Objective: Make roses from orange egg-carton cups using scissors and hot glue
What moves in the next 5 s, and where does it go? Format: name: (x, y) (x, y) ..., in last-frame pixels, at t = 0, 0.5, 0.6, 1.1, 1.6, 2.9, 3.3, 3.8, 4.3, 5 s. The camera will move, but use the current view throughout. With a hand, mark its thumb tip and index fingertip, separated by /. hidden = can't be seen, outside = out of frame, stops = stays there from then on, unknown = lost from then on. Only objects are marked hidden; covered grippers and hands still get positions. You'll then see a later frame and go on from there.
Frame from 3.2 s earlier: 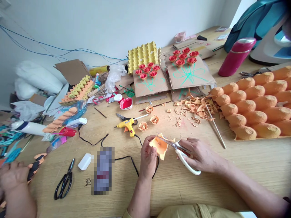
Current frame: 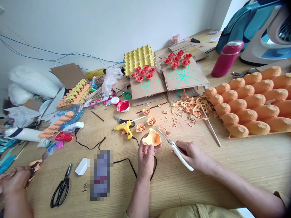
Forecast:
orange egg-carton cup: (153, 138) (155, 140) (152, 139) (157, 142) (157, 143) (158, 141) (149, 137) (150, 140) (158, 144) (157, 144)
left hand: (151, 145)/(151, 138) (152, 144)/(153, 139) (149, 144)/(151, 138) (154, 146)/(156, 143) (152, 146)/(155, 145) (156, 148)/(154, 139) (145, 142)/(146, 135) (146, 141)/(148, 136) (153, 145)/(156, 140) (150, 143)/(155, 140)

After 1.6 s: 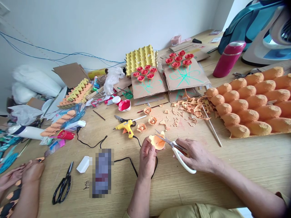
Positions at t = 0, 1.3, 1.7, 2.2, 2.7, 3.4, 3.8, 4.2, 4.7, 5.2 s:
orange egg-carton cup: (158, 142) (159, 140) (150, 136) (152, 139) (159, 143) (158, 143) (158, 143) (160, 145) (158, 144) (160, 145)
left hand: (154, 145)/(156, 143) (157, 147)/(155, 138) (147, 141)/(147, 134) (147, 140)/(150, 135) (154, 144)/(158, 139) (151, 142)/(156, 139) (153, 144)/(156, 140) (155, 144)/(157, 141) (151, 141)/(157, 141) (153, 141)/(158, 143)

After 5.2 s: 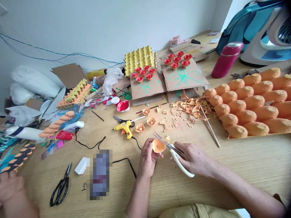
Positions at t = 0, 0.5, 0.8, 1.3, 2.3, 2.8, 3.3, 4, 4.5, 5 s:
orange egg-carton cup: (158, 146) (159, 144) (155, 142) (145, 141) (154, 143) (162, 144) (167, 144) (164, 143) (160, 136) (154, 135)
white-handled scissors: (175, 153) (176, 153) (177, 147) (189, 140) (179, 133) (176, 131) (182, 126) (184, 127) (177, 128) (177, 137)
left hand: (151, 142)/(156, 144) (152, 141)/(157, 142) (148, 140)/(152, 140) (139, 140)/(145, 140) (147, 144)/(151, 135) (163, 149)/(159, 139) (170, 150)/(164, 138) (166, 148)/(161, 139) (167, 140)/(157, 133) (155, 138)/(155, 129)
right hand: (172, 155)/(180, 157) (172, 153)/(181, 159) (170, 148)/(180, 156) (182, 141)/(196, 151) (177, 126)/(174, 136) (166, 145)/(169, 135) (172, 136)/(175, 130) (173, 135)/(178, 131) (173, 133)/(176, 135) (176, 138)/(182, 142)

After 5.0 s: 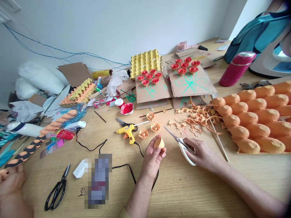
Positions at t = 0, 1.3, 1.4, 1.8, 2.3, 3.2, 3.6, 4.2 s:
orange egg-carton cup: (160, 144) (159, 144) (159, 144) (159, 146) (160, 146) (164, 150) (160, 150) (162, 146)
white-handled scissors: (183, 147) (183, 151) (182, 151) (180, 153) (183, 151) (180, 155) (181, 154) (183, 149)
left hand: (161, 147)/(160, 136) (161, 149)/(158, 137) (164, 150)/(157, 138) (167, 152)/(155, 142) (155, 144)/(163, 145) (158, 144)/(165, 146) (160, 147)/(162, 139) (161, 151)/(162, 138)
right hand: (182, 148)/(188, 152) (180, 155)/(182, 157) (181, 155)/(183, 157) (180, 157)/(181, 155) (181, 155)/(182, 155) (178, 160)/(181, 161) (179, 156)/(183, 159) (181, 154)/(182, 155)

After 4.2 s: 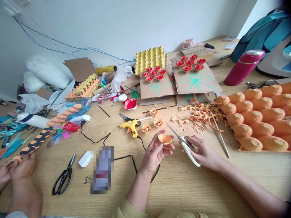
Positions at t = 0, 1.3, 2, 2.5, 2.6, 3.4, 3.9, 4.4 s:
white-handled scissors: (185, 144) (183, 150) (182, 153) (183, 154) (183, 155) (183, 152) (182, 153) (182, 155)
left hand: (164, 144)/(165, 132) (157, 137)/(162, 145) (158, 144)/(167, 145) (164, 147)/(170, 149) (164, 147)/(170, 149) (163, 145)/(169, 142) (169, 148)/(171, 143) (170, 149)/(171, 142)
right hand: (183, 148)/(183, 150) (181, 154)/(183, 154) (180, 158)/(185, 159) (181, 160)/(188, 160) (181, 161)/(188, 161) (181, 156)/(186, 157) (181, 159)/(187, 158) (180, 161)/(186, 159)

